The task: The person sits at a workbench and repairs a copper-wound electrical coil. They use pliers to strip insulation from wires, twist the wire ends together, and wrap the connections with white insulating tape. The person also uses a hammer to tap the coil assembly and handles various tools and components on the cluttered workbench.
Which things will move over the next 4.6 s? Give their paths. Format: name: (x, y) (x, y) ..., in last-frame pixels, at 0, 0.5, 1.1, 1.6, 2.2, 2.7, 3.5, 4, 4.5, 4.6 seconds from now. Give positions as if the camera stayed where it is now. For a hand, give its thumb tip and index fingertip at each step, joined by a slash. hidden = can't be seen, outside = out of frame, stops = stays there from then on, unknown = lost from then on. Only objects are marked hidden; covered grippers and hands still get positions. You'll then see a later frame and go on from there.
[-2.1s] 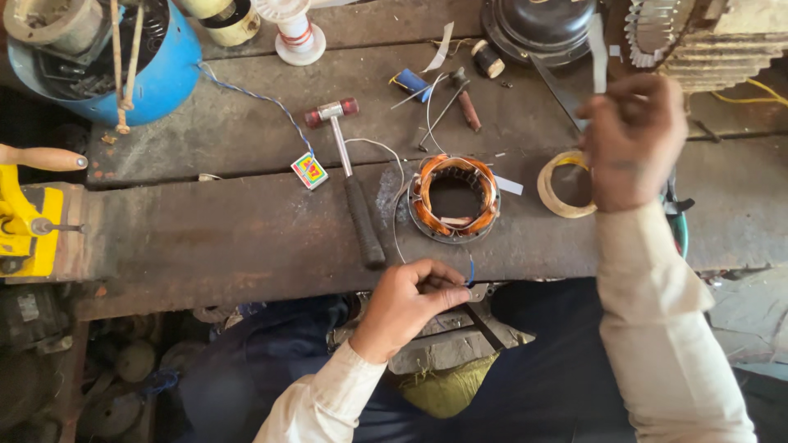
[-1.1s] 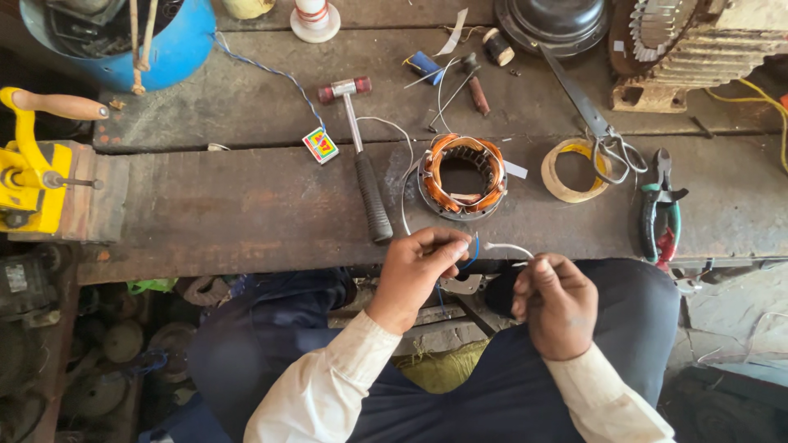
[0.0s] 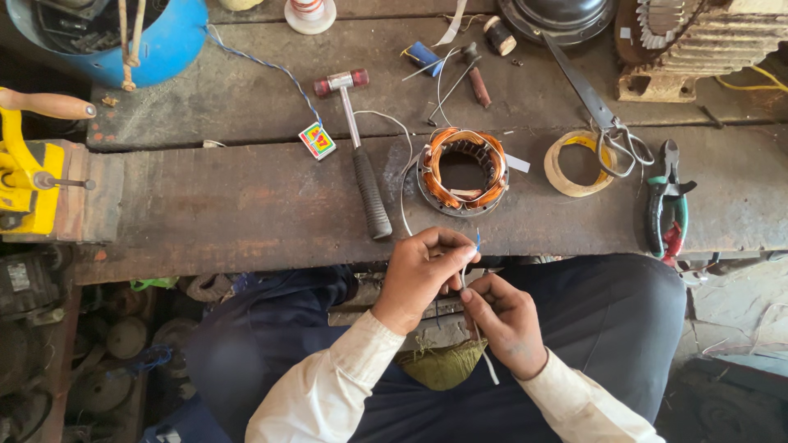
short white tape strip: (475, 326) (459, 300) (481, 254) (479, 259) (475, 265) hidden hidden hidden hidden hidden
blue lead wire: (478, 245) (480, 243) (479, 242) (480, 244) (478, 248) (478, 256) (457, 257) (461, 256) (471, 260) (471, 259)
right hand: (467, 294)/(465, 301) (496, 239)/(493, 224) (491, 260)/(490, 250) (490, 265)/(486, 256) (486, 270)/(487, 261) (483, 247)/(484, 237) (479, 256)/(480, 248) (479, 264)/(479, 257) (482, 254)/(486, 246) (481, 257)/(484, 248)

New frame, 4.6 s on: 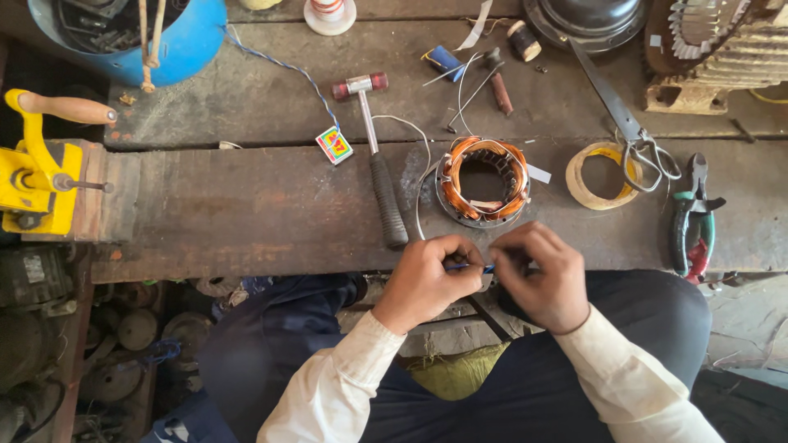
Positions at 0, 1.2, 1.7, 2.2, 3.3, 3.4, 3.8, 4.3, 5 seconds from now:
left hand: (479, 273)/(478, 265) (476, 270)/(475, 265) (480, 276)/(485, 263) (481, 266)/(485, 257) (482, 261)/(485, 256) (482, 261)/(483, 257) (479, 253)/(482, 254) stops
right hand: (496, 266)/(499, 257) (495, 262)/(497, 254) (505, 250)/(510, 245) (511, 255)/(514, 250) (500, 263)/(504, 247) (502, 262)/(504, 252) (496, 267)/(498, 260) (494, 267)/(493, 257) (495, 264)/(495, 264)

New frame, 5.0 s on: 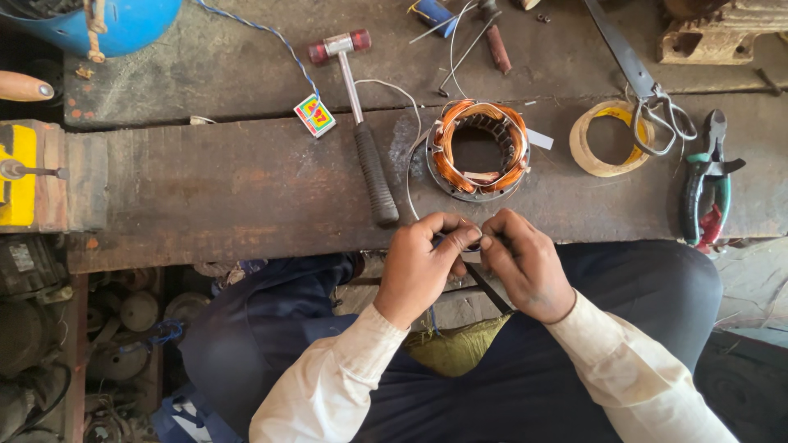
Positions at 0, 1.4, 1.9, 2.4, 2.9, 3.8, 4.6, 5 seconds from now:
green and red handled cutting pliers: (709, 177) (709, 177) (709, 177) (709, 177) (709, 177) outside (515, 270) (511, 268)
blue lead wire: (475, 246) (480, 242) (486, 237) (487, 241) (487, 229) (493, 227) stops
right hand: (487, 242)/(487, 241) (502, 223)/(489, 238) (500, 224)/(495, 233) (488, 221)/(493, 224) (668, 188)/(659, 206) outside (504, 286)/(508, 267) (509, 296)/(503, 272)

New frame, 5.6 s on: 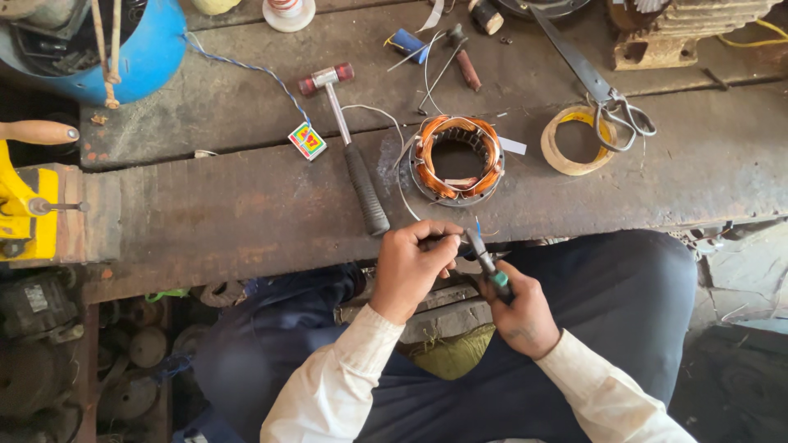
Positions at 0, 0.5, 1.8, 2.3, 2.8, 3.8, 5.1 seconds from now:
green and red handled cutting pliers: (490, 271) (679, 173) (662, 171) stops
blue lead wire: (478, 229) (472, 232) (462, 227) (455, 240) (448, 238) (448, 232) (473, 229)
left hand: (456, 240)/(461, 234) (446, 239)/(462, 220) (444, 233)/(444, 210) (447, 236)/(446, 220) (442, 235)/(446, 224) (442, 222)/(441, 233) (407, 197)/(417, 200)
right hand: (490, 287)/(485, 285) (647, 195)/(650, 181) (474, 233)/(470, 214) (463, 239)/(464, 225) (459, 248)/(456, 227) (460, 244)/(459, 228) (442, 268)/(438, 272)

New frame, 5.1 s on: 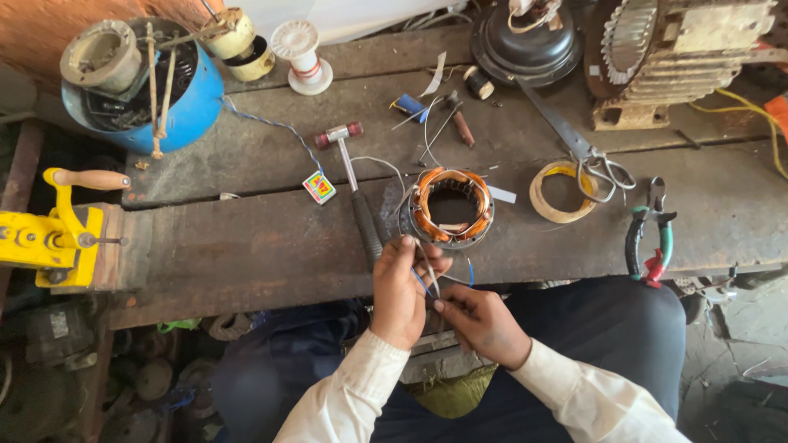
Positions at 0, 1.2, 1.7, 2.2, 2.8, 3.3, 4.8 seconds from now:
red-tipped mallet with black grip: (357, 194) (356, 195) (321, 203) (335, 150) stops
long white insulation paper strip: (401, 231) (401, 231) (401, 231) (401, 231) (401, 231) (401, 231) (379, 196)
thin white cord: (389, 165) (389, 165) (389, 165) (389, 165) (342, 154) (368, 197) (545, 262)
left hand: (406, 239)/(415, 243) (417, 252)/(399, 244) (347, 254)/(338, 259) (388, 184)/(400, 169) (363, 195)/(372, 193) (358, 211)/(367, 204) (378, 168)/(366, 168)
right hand: (439, 308)/(435, 311) (567, 219)/(562, 212) (669, 155)/(669, 156) (617, 211)/(658, 217) (449, 176)/(462, 155) (474, 200)/(483, 179) (514, 242)/(516, 249)

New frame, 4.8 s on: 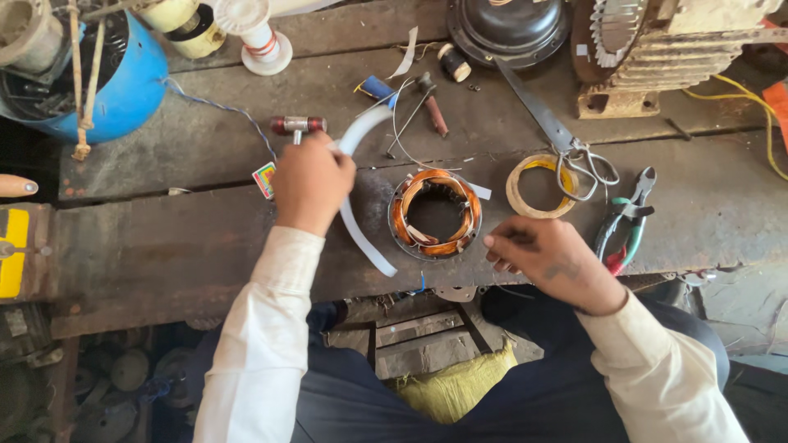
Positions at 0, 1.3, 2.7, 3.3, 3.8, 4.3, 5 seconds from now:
long white insulation paper strip: (346, 191) (343, 108) stops
thin white cord: (511, 290) (503, 312) (509, 288) (507, 289) (509, 287) (512, 283) hidden
left hand: (345, 158)/(332, 158) (491, 280)/(491, 275) stops
right hand: (490, 242)/(493, 248) (507, 294)/(503, 285) (507, 301)/(504, 289) (502, 303)/(501, 291) (501, 304)/(501, 291) (502, 304)/(500, 292) (510, 262)/(512, 253)

